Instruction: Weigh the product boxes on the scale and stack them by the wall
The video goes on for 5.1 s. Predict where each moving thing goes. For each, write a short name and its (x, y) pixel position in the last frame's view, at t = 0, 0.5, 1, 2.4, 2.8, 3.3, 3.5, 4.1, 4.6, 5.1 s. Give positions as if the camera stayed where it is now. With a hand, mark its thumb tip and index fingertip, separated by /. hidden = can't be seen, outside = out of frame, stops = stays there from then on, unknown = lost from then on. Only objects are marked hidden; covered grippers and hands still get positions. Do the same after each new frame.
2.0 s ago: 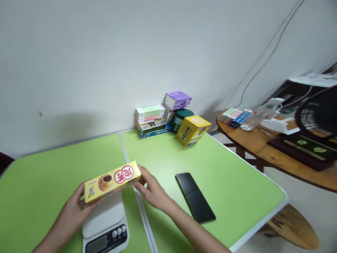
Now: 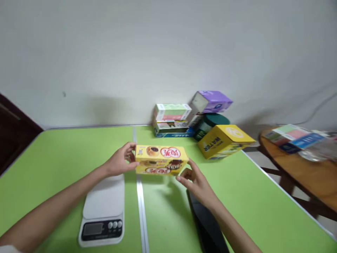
yellow cream puff snack box: (160, 160) (99, 190) (98, 176) (75, 124) stops
yellow cube-shaped water box: (225, 141) (225, 141) (225, 141) (225, 141) (225, 141) (214, 140) (214, 144) (147, 165) (110, 180) (118, 177)
left hand: (141, 161)/(141, 148) (74, 203)/(81, 175) (75, 188)/(81, 170) (82, 160)/(83, 159) (153, 204)/(154, 212) (221, 157)/(211, 134) (228, 163)/(209, 135) (123, 210)/(124, 167) (76, 219)/(74, 184) (81, 219)/(89, 167)
right hand: (175, 171)/(179, 155) (119, 200)/(122, 175) (116, 184)/(118, 170) (87, 156)/(84, 156) (160, 204)/(154, 205) (229, 150)/(233, 138) (226, 156)/(224, 146) (152, 199)/(152, 163) (108, 215)/(116, 177) (99, 205)/(111, 157)

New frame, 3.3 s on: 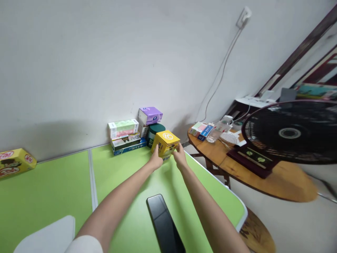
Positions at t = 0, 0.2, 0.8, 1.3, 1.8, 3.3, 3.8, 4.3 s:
yellow cream puff snack box: (14, 163) (14, 163) (14, 163) (14, 163) (14, 163) (14, 163) (0, 169) outside
yellow cube-shaped water box: (165, 145) (165, 148) (105, 191) (55, 232) (62, 225) outside outside outside
left hand: (167, 159)/(159, 141) (171, 162)/(157, 142) outside/(73, 204) outside outside/(19, 225) outside outside outside
right hand: (171, 151)/(173, 141) (170, 157)/(168, 149) (104, 230)/(104, 188) outside/(61, 222) outside/(55, 198) outside (10, 168)/(28, 158) (1, 171)/(21, 164)

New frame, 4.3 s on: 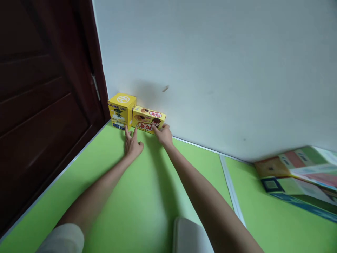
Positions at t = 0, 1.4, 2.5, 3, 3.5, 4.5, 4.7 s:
silver and black R&O toothpaste box: (305, 191) (328, 196) outside (198, 217) (150, 139) (146, 134) (146, 134)
left hand: (140, 143)/(137, 128) (303, 212)/(306, 182) outside/(154, 244) (158, 230)/(154, 186) unknown
right hand: (153, 126)/(161, 126) outside unknown

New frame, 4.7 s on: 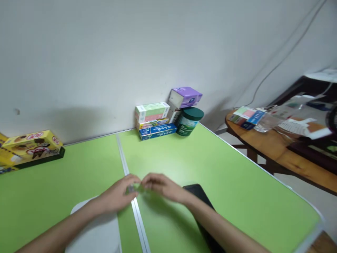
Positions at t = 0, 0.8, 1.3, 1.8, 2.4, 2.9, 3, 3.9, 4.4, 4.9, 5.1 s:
silver and black R&O toothpaste box: (38, 160) (38, 160) (38, 160) (38, 160) (38, 160) (38, 160) (38, 160) (40, 177) (53, 164) (47, 154) (42, 156)
blue toothpaste box: (157, 131) (156, 137) (124, 180) (101, 218) (78, 190) (56, 177) (54, 177) (45, 186) (61, 171) (58, 160) (52, 161)
left hand: (139, 191)/(143, 184) (145, 146)/(138, 135) (91, 203)/(81, 183) outside/(33, 240) (35, 227)/(34, 205) (22, 196)/(19, 184) (19, 198)/(11, 184) (23, 195)/(13, 193) (40, 173)/(27, 177) (47, 165)/(25, 166) (48, 170)/(30, 160)
right hand: (151, 185)/(144, 183) (172, 137)/(172, 131) (158, 190)/(155, 175) (138, 217)/(141, 201) (96, 186)/(110, 182) (71, 167)/(81, 166) (70, 161)/(78, 158) (51, 174)/(59, 164) (78, 167)/(86, 156) (72, 155)/(79, 150) (69, 157)/(79, 146)

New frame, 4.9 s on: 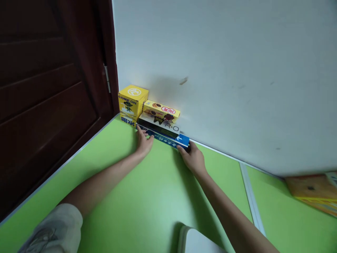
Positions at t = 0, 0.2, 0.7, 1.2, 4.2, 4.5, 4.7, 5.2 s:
silver and black R&O toothpaste box: (158, 126) (157, 126) (157, 127) (155, 127) (154, 130) (154, 130) (154, 130) (151, 125)
pale green and white toothpaste box: outside outside outside outside outside (215, 244) (195, 180) (226, 162)
left hand: (151, 136)/(137, 123) (153, 142)/(146, 123) (152, 140)/(144, 123) (151, 140)/(143, 122) outside outside/(159, 217) (150, 189)/(155, 159) (175, 132)/(178, 133)
right hand: (178, 145)/(181, 142) (178, 146)/(186, 139) (165, 152)/(174, 134) (168, 153)/(175, 136) unknown

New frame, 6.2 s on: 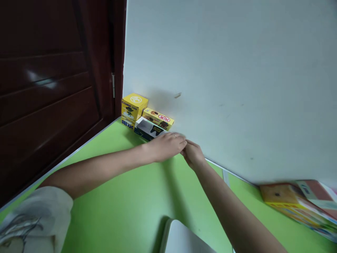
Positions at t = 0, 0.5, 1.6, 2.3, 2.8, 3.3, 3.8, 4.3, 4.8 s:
silver and black R&O toothpaste box: (152, 130) (158, 127) (156, 124) (155, 121) stops
blue toothpaste box: (144, 136) (144, 136) (169, 148) (156, 140) stops
pale green and white toothpaste box: (164, 138) (144, 130) (147, 130) (153, 132) stops
pink and white toothpaste box: (319, 197) (319, 197) (319, 197) (319, 197) outside outside outside outside (204, 239)
left hand: (179, 145)/(184, 144) (163, 138)/(172, 132) (163, 150)/(169, 142) outside outside outside outside/(149, 230) outside/(157, 238) (165, 220)/(160, 207)
right hand: (179, 143)/(179, 140) (172, 142)/(175, 136) (174, 150)/(174, 140) outside outside unknown

